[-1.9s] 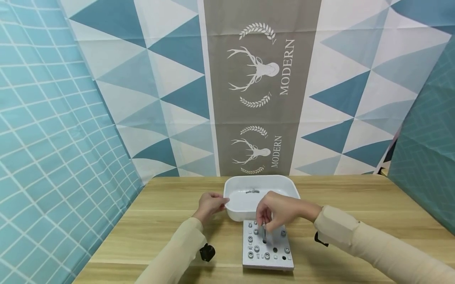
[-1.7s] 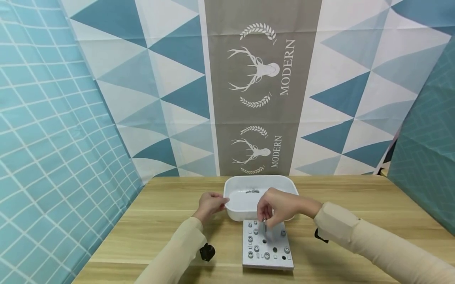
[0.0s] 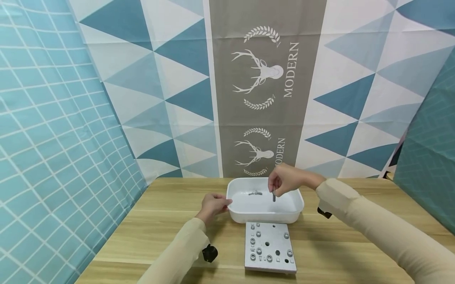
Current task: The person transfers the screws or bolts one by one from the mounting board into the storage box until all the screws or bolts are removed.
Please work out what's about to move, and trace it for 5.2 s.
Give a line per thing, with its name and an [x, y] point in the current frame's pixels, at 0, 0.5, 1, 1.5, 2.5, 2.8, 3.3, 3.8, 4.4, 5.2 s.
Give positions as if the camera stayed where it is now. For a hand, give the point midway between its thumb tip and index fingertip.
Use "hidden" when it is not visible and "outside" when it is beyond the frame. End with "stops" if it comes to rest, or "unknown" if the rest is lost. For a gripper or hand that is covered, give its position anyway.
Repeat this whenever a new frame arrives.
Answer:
large silver bolt: [274, 196] [267, 188] [260, 186] [260, 187] [236, 202] stops
right hand: [271, 194] [265, 186] [257, 183] [258, 184] [256, 192] [254, 200] [254, 213] [259, 225] [263, 245] [272, 254]

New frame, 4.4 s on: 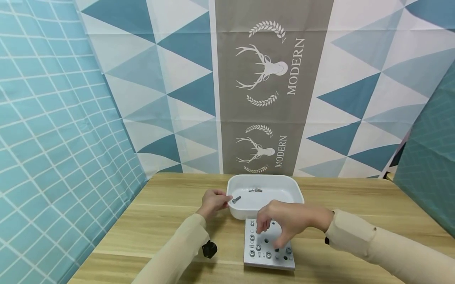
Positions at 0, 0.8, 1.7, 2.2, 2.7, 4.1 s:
right hand: [263, 243] [272, 252] [274, 254] [274, 254] [273, 253] [277, 247]

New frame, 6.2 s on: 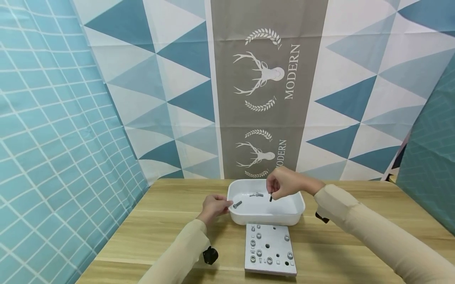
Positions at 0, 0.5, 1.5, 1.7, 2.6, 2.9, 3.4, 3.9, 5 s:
right hand: [269, 196] [266, 188] [263, 185] [264, 188] [266, 201] [264, 207] [261, 218] [264, 226] [260, 230]

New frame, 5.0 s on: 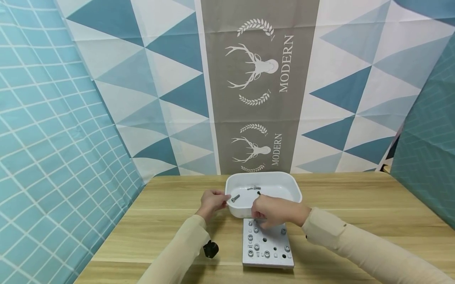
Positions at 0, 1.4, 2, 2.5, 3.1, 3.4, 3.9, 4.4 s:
right hand: [256, 225] [251, 225] [251, 226] [251, 226] [251, 224] [251, 224] [253, 222] [254, 216]

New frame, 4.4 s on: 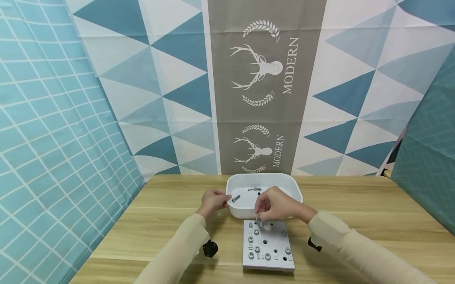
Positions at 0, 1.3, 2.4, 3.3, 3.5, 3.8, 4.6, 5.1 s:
small silver screw: [257, 218] [259, 200] [256, 184] [259, 175] [259, 174] [256, 175] [255, 175] [246, 193]
right hand: [255, 217] [257, 197] [255, 181] [256, 174] [255, 173] [254, 174] [252, 173] [254, 177]

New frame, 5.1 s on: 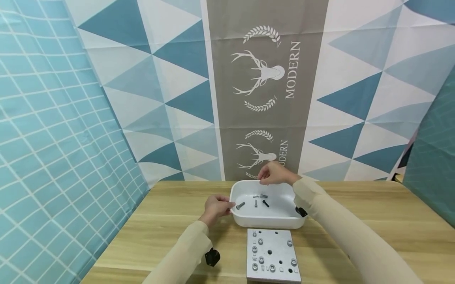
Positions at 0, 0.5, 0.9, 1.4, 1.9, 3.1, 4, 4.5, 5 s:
small silver screw: [255, 234] [255, 234] [255, 234] [255, 234] [254, 233] [253, 233] [254, 231] [256, 228] [257, 223]
right hand: [258, 182] [254, 193] [249, 209] [249, 228] [250, 236] [249, 237] [252, 232] [253, 228] [255, 223]

